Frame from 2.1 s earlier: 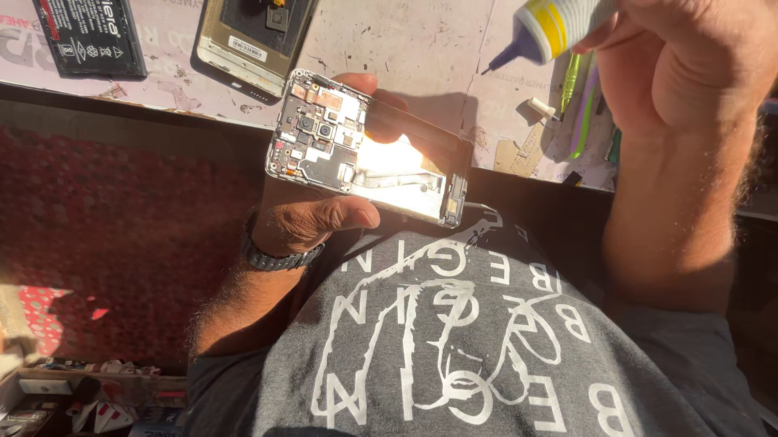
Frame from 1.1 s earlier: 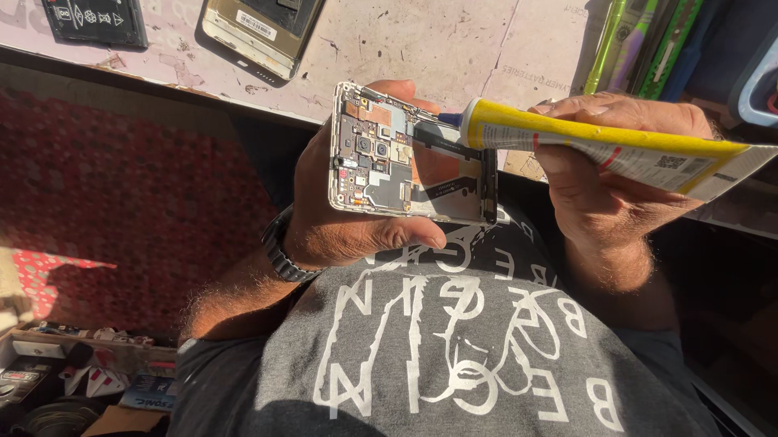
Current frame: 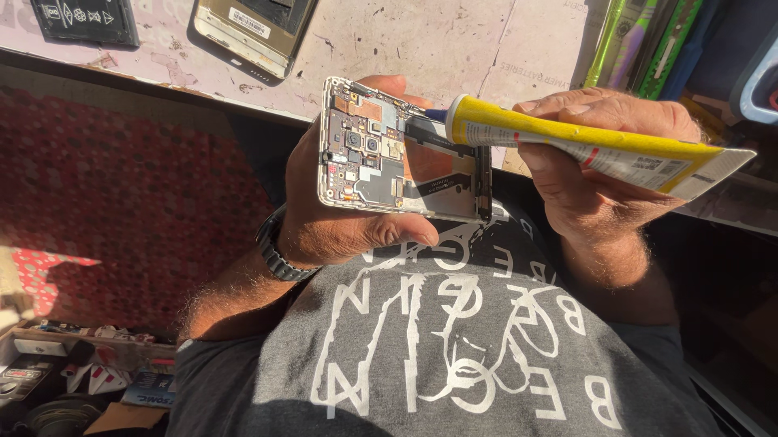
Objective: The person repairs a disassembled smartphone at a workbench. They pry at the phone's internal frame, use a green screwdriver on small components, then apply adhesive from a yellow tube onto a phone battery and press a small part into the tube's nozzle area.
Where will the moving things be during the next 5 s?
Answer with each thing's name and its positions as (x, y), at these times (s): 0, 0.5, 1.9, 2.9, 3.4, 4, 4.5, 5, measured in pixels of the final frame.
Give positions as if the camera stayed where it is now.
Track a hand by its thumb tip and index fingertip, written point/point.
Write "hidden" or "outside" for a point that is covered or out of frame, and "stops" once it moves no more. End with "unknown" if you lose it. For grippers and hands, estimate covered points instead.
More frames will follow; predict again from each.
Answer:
yellow adhesive tube: (592, 146) (580, 150) (573, 159) (573, 171) (580, 175) (581, 180) (578, 184) (589, 189)
left hand: (421, 247)/(388, 90) (428, 247)/(393, 95) (422, 244)/(395, 107) (408, 242)/(383, 102) (408, 247)/(380, 104) (408, 247)/(383, 105) stops
right hand: (527, 139)/(573, 116) (524, 161)/(559, 120) (522, 161)/(552, 133) (519, 155)/(548, 138) (520, 166)/(556, 148) (524, 173)/(561, 149) (530, 181)/(566, 155) (533, 178)/(573, 156)

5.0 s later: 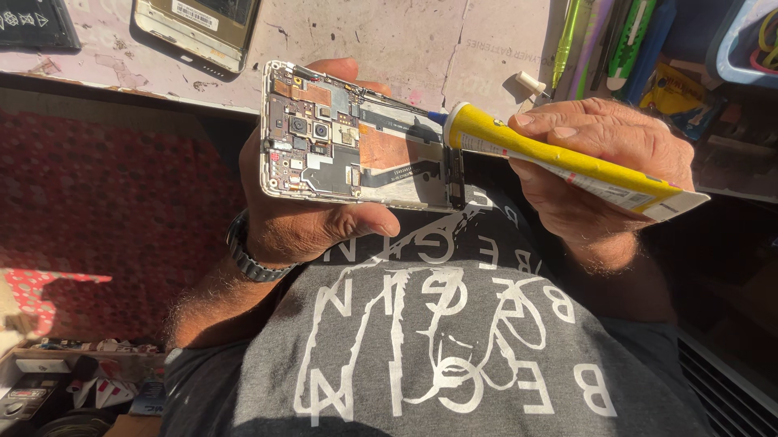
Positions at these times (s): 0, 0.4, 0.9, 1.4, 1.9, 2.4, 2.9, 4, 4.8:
opened smartphone frame: (361, 136) (358, 133) (359, 133) (356, 130) outside stops
yellow adhesive tube: (569, 159) (569, 155) (573, 155) (654, 141) (721, 103) (743, 93) (712, 81) (622, 41) (619, 42)
small white tube cap with pin: (530, 83) (530, 83) (530, 83) (530, 83) (530, 83) (543, 94) (563, 110) (577, 101) (579, 100)
left hand: (390, 234)/(351, 90) (390, 233)/(343, 84) (389, 230)/(344, 77) (359, 217)/(331, 64) (371, 84)/(375, 27) (495, 80)/(517, 76) (538, 120)/(545, 94) (568, 108)/(538, 76) (569, 109)/(547, 75)
right hand: (511, 152)/(550, 126) (518, 152)/(555, 127) (517, 148)/(552, 126) (611, 146)/(668, 117) (715, 115)/(720, 90) (764, 122)/(736, 91) (725, 100)/(688, 65) (644, 48)/(580, 47) (641, 48)/(575, 47)

